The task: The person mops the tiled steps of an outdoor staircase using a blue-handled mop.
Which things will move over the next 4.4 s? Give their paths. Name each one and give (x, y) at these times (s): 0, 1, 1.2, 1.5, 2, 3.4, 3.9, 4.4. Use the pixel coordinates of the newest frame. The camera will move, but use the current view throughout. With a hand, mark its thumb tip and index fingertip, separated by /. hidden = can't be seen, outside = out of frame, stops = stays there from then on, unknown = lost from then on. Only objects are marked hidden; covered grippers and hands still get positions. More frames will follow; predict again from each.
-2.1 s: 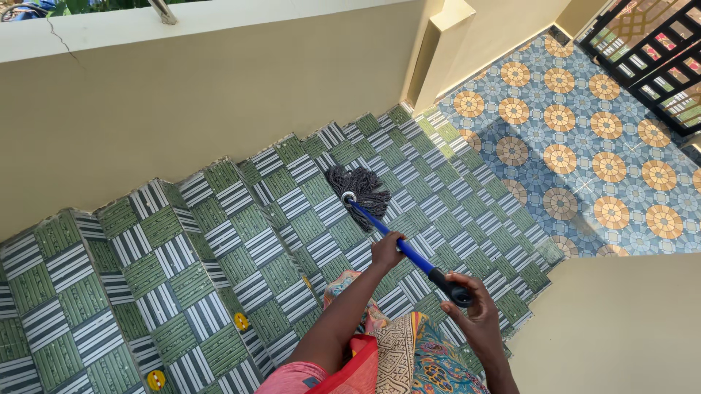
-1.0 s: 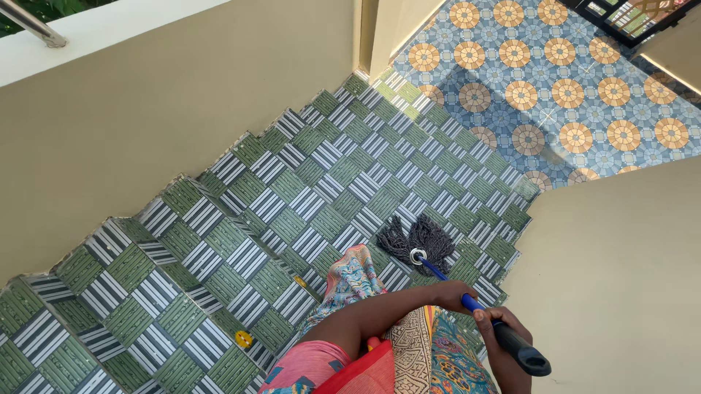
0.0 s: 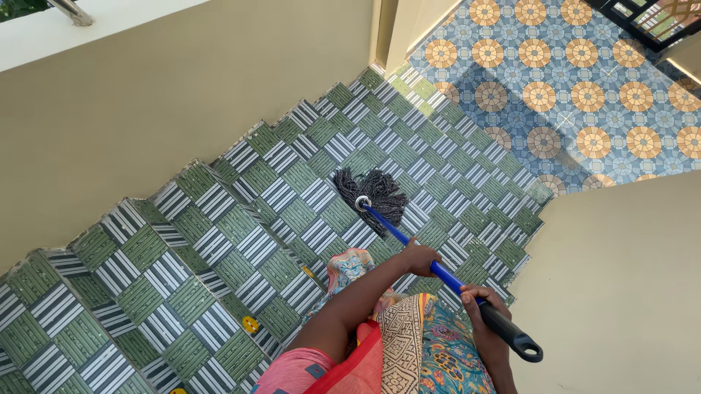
blue-handled string mop: (396, 233) (413, 235) (421, 239) (429, 247) (483, 282) (408, 253) (463, 282) (534, 325)
left hand: (437, 279)/(437, 268) (440, 276)/(444, 264) (449, 280)/(452, 268) (457, 282)/(460, 272) (506, 323)/(514, 308) (442, 281)/(449, 271) (497, 318)/(506, 308) (554, 359)/(562, 354)
right hand: (466, 294)/(465, 295) (467, 305)/(466, 297) (479, 319)/(478, 306) (491, 329)/(491, 316) (552, 358)/(555, 348) (476, 324)/(475, 316) (541, 352)/(538, 342) (579, 372)/(576, 359)

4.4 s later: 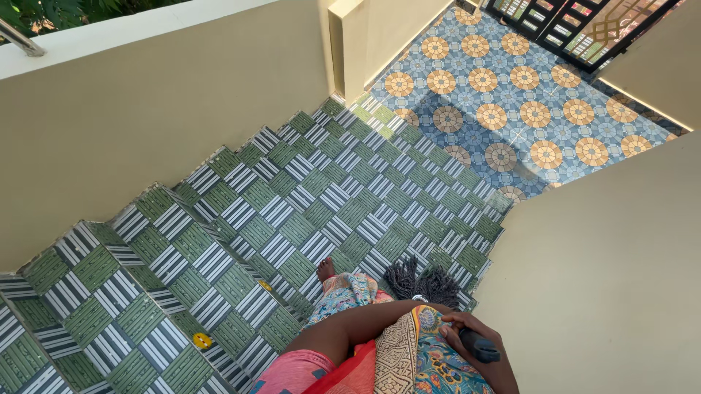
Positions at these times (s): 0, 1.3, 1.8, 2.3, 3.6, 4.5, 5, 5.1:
blue-handled string mop: (429, 301) (292, 241) (352, 276) (390, 303) (310, 259) (392, 286) (306, 223) (291, 213)
left hand: (458, 337)/(468, 333) (332, 266)/(336, 260) (399, 305)/(402, 295) (434, 330)/(444, 321) (359, 282)/(364, 275) (430, 320)/(443, 307) (344, 254)/(350, 243) (328, 240)/(333, 230)
right hand: (444, 330)/(445, 321) (322, 300)/(317, 291) (396, 333)/(395, 323) (414, 342)/(413, 327) (359, 322)/(359, 309) (417, 318)/(419, 304) (329, 265)/(332, 257) (314, 257)/(318, 250)

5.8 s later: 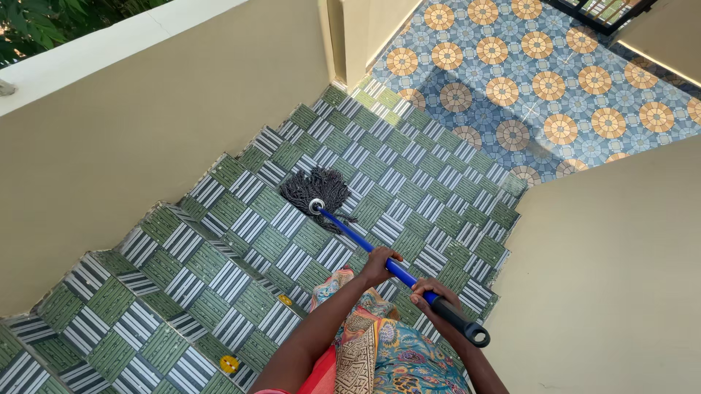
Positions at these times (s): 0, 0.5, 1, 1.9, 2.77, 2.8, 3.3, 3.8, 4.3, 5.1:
blue-handled string mop: (355, 236) (462, 294) (474, 305) (340, 204) (459, 302) (463, 306) (431, 288) (337, 230) (332, 221) (484, 322)
left hand: (400, 273)/(401, 260) (489, 346)/(494, 327) (482, 338)/(489, 329) (360, 241)/(361, 219) (472, 348)/(478, 335) (476, 350)/(483, 339) (449, 325)/(460, 313) (367, 259)/(372, 247) (373, 253)/(372, 238) (498, 382)/(506, 374)
right hand: (411, 298)/(416, 296) (510, 362)/(515, 359) (492, 345)/(494, 339) (360, 255)/(364, 249) (471, 369)/(475, 364) (474, 371)/(477, 366) (451, 335)/(452, 320) (367, 287)/(366, 274) (372, 286)/(372, 279) outside

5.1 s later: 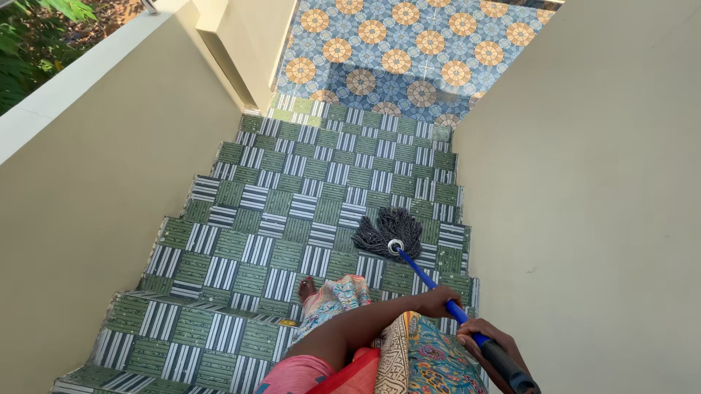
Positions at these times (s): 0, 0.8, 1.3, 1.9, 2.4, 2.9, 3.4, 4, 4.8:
blue-handled string mop: (423, 276) (347, 267) (229, 241) (308, 249) (416, 262) (394, 266) (282, 251) (247, 248) (415, 262)
left hand: (460, 322)/(463, 311) (393, 305)/(390, 296) (284, 254)/(281, 248) (367, 272)/(359, 262) (458, 306)/(455, 295) (439, 308)/(437, 295) (342, 267)/(338, 259) (306, 261)/(300, 252) (446, 298)/(450, 283)
right hand: (459, 337)/(462, 334) (393, 323)/(393, 312) (278, 287)/(276, 281) (363, 300)/(360, 294) (448, 326)/(448, 317) (436, 325)/(434, 315) (334, 290)/(334, 283) (301, 300)/(295, 292) (429, 313)/(428, 302)

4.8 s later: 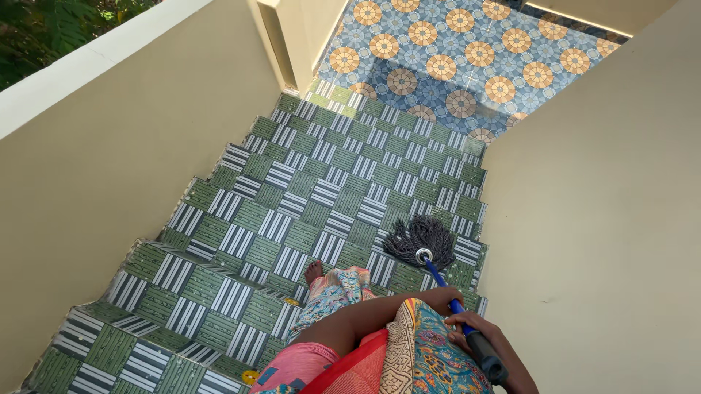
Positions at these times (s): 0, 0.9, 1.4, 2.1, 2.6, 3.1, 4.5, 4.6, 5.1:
blue-handled string mop: (439, 279) (318, 235) (258, 209) (384, 256) (415, 264) (293, 217) (478, 277) (478, 278) (382, 246)
left hand: (461, 322)/(469, 308) (363, 264)/(365, 257) (304, 232)/(301, 212) (421, 295)/(420, 280) (443, 298)/(448, 285) (335, 244)/(335, 236) (478, 321)/(484, 313) (480, 321)/(485, 314) (413, 282)/(417, 278)
right hand: (449, 335)/(449, 324) (359, 282)/(357, 276) (297, 259)/(294, 252) (420, 315)/(420, 307) (434, 310)/(435, 299) (338, 266)/(336, 257) (471, 322)/(473, 318) (474, 323)/(478, 321) (432, 287)/(435, 283)

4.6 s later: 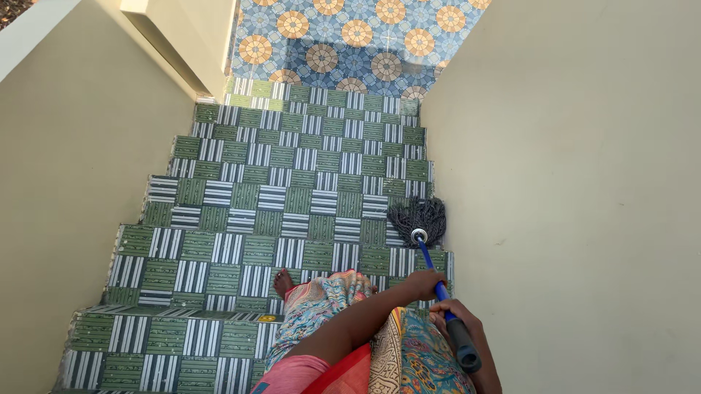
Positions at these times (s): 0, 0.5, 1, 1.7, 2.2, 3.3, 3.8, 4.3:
blue-handled string mop: (428, 259) (327, 258) (170, 264) (272, 259) (397, 259) (222, 253) (319, 252) (433, 252)
left hand: (444, 296)/(446, 287) (371, 279)/(375, 273) (239, 260)/(233, 250) (324, 267)/(319, 257) (438, 292)/(438, 281) (284, 256)/(275, 244) (369, 275)/(366, 265) (452, 298)/(455, 278)
right hand: (430, 315)/(434, 311) (378, 297)/(381, 289) (216, 303)/(216, 298) (330, 308)/(327, 301) (447, 312)/(450, 307) (285, 286)/(282, 280) (377, 311)/(377, 303) (444, 316)/(451, 308)

